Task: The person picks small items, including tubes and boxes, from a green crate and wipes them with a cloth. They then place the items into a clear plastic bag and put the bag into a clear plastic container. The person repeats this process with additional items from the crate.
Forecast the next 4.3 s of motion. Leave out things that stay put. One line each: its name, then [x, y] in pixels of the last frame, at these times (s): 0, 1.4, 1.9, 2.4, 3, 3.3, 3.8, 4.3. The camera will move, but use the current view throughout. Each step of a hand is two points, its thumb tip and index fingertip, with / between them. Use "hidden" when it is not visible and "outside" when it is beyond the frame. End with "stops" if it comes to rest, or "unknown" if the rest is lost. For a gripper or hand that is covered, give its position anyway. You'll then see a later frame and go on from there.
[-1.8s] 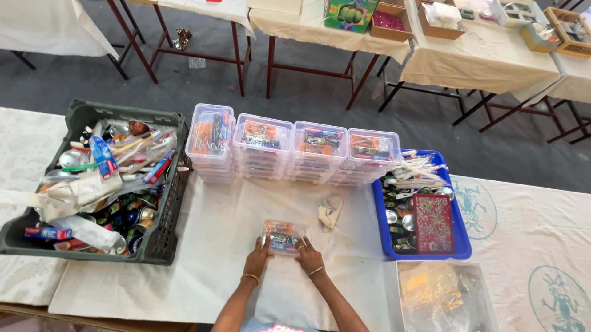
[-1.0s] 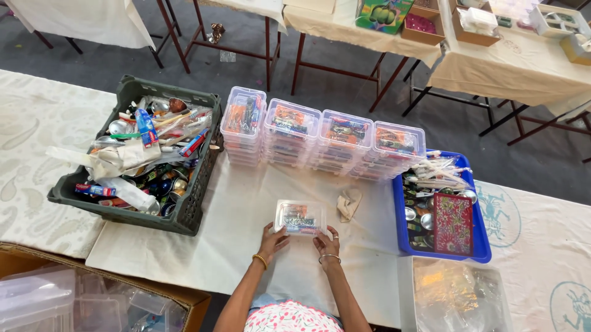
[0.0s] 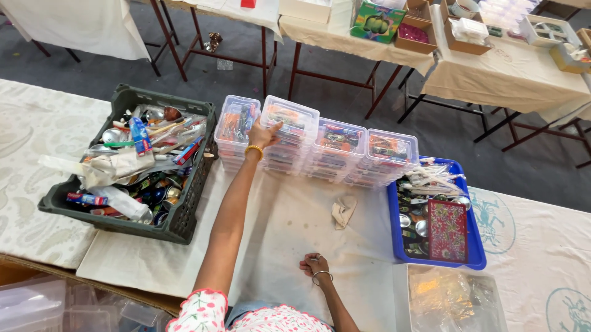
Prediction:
small dark green bottle: hidden hidden hidden [265, 243] [300, 262] stops
left hand: [281, 122]/[268, 116] [164, 194]/[164, 186] [153, 176]/[149, 172] [234, 199]/[231, 197] [162, 185]/[151, 180] [156, 185]/[157, 188] [171, 189]/[163, 181] [149, 159]/[135, 154]
right hand: [306, 256]/[306, 255] [306, 258]/[306, 257] [303, 256]/[305, 256] [251, 238]/[251, 232] [289, 259]/[290, 259] stops

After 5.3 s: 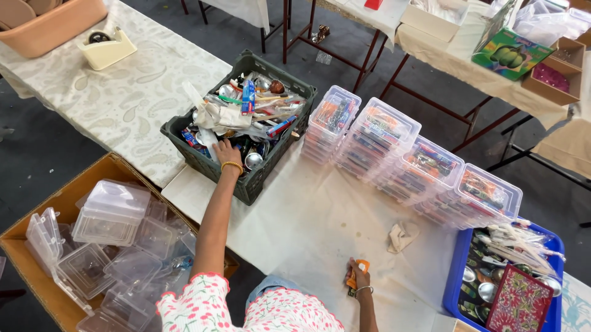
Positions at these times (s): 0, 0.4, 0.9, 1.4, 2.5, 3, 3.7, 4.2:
small dark green bottle: hidden hidden [348, 277] [347, 265] [353, 253] [360, 260] [379, 268] [394, 276]
small orange packet: [356, 274] [356, 276] [353, 272] [352, 265] [354, 258] [370, 271] [393, 292] [393, 292]
small blue and red toothpaste box: [193, 141] hidden hidden hidden [292, 176] [340, 257] [345, 264] [348, 235]
cream wiping cloth: [403, 236] [403, 236] [403, 236] [403, 236] [403, 236] [403, 236] [400, 234] [389, 241]
left hand: [237, 156]/[234, 146] [240, 155]/[238, 151] [244, 144]/[242, 137] [248, 136]/[252, 129] [291, 167]/[286, 148] [330, 230]/[333, 231] [347, 261]/[338, 242] [341, 228]/[336, 221]
right hand: [349, 259]/[348, 267] [363, 255]/[349, 269] [366, 257]/[348, 267] [357, 254]/[355, 243] [353, 245]/[352, 236] [347, 261]/[360, 255] [381, 244]/[392, 235] [379, 247]/[383, 246]

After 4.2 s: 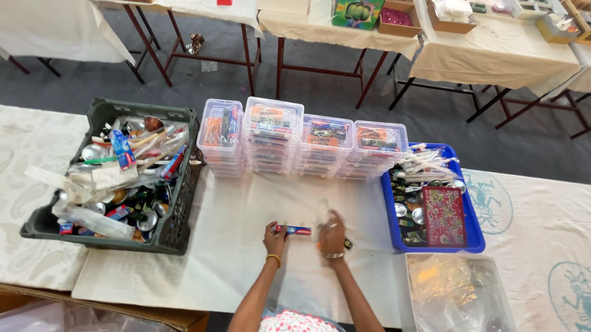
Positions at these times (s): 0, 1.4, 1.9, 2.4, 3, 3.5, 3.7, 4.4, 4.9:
small blue and red toothpaste box: [293, 230] [293, 240] [282, 228] [293, 220] [309, 207] [313, 234] [316, 210] [313, 207] [290, 217]
cream wiping cloth: [326, 218] [299, 244] [311, 242] [306, 230] [305, 219] [320, 209] [311, 217] [304, 225] [308, 229]
left hand: [285, 226]/[278, 221] [294, 230]/[295, 219] [294, 227]/[292, 225] [315, 247]/[314, 225] [303, 229]/[301, 216] [316, 238]/[315, 224] [307, 232]/[305, 223] [302, 235]/[299, 239] [298, 222]/[296, 214]
right hand: [321, 226]/[324, 224] [301, 236]/[301, 243] [315, 236]/[317, 244] [309, 227]/[325, 215] [313, 218]/[309, 213] [329, 205]/[320, 205] [314, 217]/[312, 214] [309, 224]/[306, 221] [313, 226]/[312, 235]

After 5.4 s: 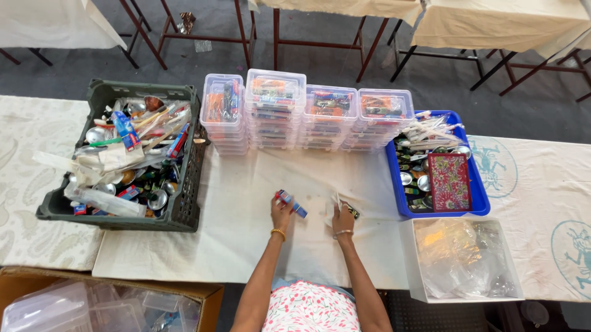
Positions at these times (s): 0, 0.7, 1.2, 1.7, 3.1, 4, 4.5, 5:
small orange packet: hidden hidden hidden [328, 209] [314, 213] [320, 194] [323, 183] [309, 209]
cream wiping cloth: [334, 206] [330, 211] [312, 192] [335, 187] [326, 194] [322, 200] [317, 198] [351, 191]
left hand: [293, 199]/[284, 194] [295, 204]/[289, 194] [306, 197]/[321, 199] [328, 216]/[330, 210] [318, 212]/[320, 212] [320, 215]/[323, 210] [304, 193]/[305, 184] [305, 200]/[302, 198]
right hand: [333, 204]/[338, 200] [331, 213]/[339, 210] [313, 202]/[323, 189] [336, 190]/[337, 191] [329, 191]/[324, 193] [331, 192]/[321, 194] [326, 193]/[327, 206] [351, 187]/[358, 188]

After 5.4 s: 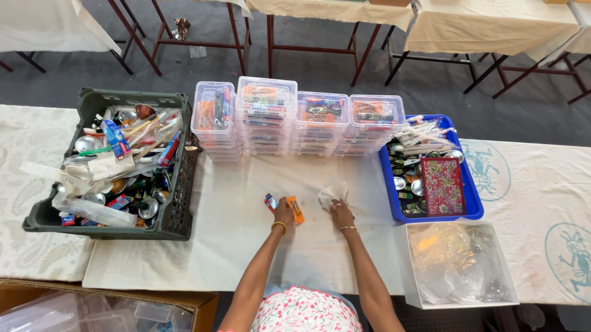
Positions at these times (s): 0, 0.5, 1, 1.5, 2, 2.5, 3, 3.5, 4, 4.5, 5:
small dark green bottle: [332, 213] [325, 213] [314, 198] [323, 203] [317, 201] [299, 189] [290, 192] [293, 193] [304, 198] [289, 194] [294, 193]
cream wiping cloth: [332, 196] [339, 203] [337, 196] [333, 185] [320, 190] [339, 194] [331, 199] [339, 197] [342, 199] [317, 205] [343, 204]
left hand: [291, 205]/[288, 195] [322, 217]/[320, 204] [316, 209]/[312, 196] [325, 213]/[324, 195] [317, 208]/[312, 197] [312, 197]/[309, 193] [316, 199]/[303, 196] [319, 202]/[303, 195] [320, 204]/[311, 204] [313, 203]/[302, 197] [298, 193]/[304, 194]
right hand: [331, 205]/[334, 199] [326, 205]/[336, 203] [342, 200]/[338, 195] [337, 186]/[332, 188] [325, 194]/[321, 193] [354, 192]/[349, 186] [351, 196]/[343, 191] [355, 193]/[351, 188] [361, 193]/[358, 191] [316, 232]/[320, 225] [337, 200]/[339, 196]

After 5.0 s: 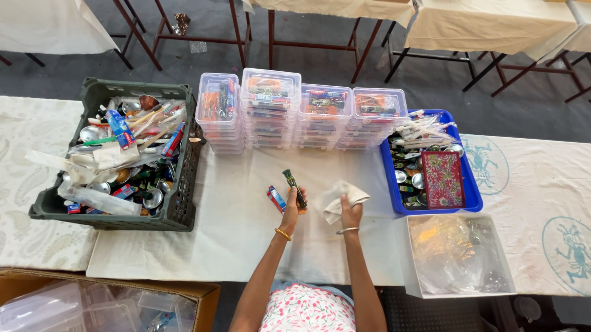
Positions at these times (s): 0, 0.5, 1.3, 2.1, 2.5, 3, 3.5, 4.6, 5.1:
small dark green bottle: [295, 188] [319, 192] [327, 193] [329, 193] [316, 191] [289, 195] [291, 203] [304, 205] [304, 205]
cream wiping cloth: [343, 199] [324, 184] [332, 180] [324, 190] [329, 194] [340, 178] stops
small clear plastic bag: hidden hidden hidden hidden hidden hidden hidden [301, 197] [293, 207]
left hand: [298, 188]/[304, 190] [317, 205]/[320, 198] [327, 204]/[325, 190] [319, 198]/[319, 213] [322, 204]/[324, 213] [293, 205]/[298, 209] [295, 213]/[300, 219] [296, 195]/[296, 193] [269, 195]/[274, 198]
right hand: [336, 195]/[339, 191] [325, 188]/[323, 183] [338, 180]/[330, 180] [327, 193]/[322, 196] [326, 195]/[330, 207] [406, 205]/[427, 204] [464, 216]/[466, 205] [317, 187]/[334, 170] [320, 195]/[317, 193]

